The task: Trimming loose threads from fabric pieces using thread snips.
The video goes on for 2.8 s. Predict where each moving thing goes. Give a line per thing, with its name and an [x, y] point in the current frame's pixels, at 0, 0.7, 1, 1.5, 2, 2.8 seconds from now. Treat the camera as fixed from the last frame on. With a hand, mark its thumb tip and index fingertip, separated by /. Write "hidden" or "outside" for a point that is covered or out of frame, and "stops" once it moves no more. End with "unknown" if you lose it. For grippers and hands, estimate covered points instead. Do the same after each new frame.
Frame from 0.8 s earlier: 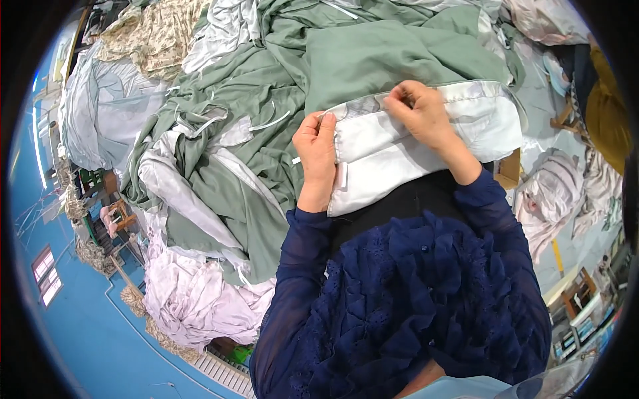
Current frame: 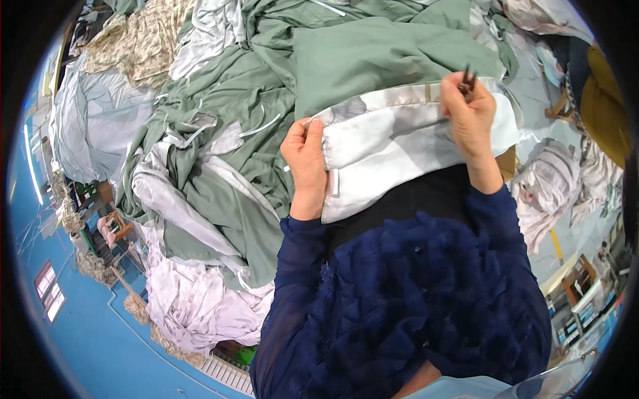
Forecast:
green and white pillowcase: [389, 102] [401, 99] [403, 98] [406, 100] [400, 109] [396, 122]
black thread snips: [467, 83] [555, 184] [550, 160] [513, 95] [519, 115] [448, 191]
left hand: [317, 120]/[321, 119] [311, 119]/[315, 118] [308, 118]/[312, 120] [320, 133]/[311, 124] [313, 158]/[320, 155] [396, 180]/[404, 175]
right hand: [442, 82]/[443, 85] [551, 180]/[554, 177] [542, 152]/[552, 140] [497, 91]/[498, 80] [510, 111]/[512, 103] [429, 188]/[434, 142]

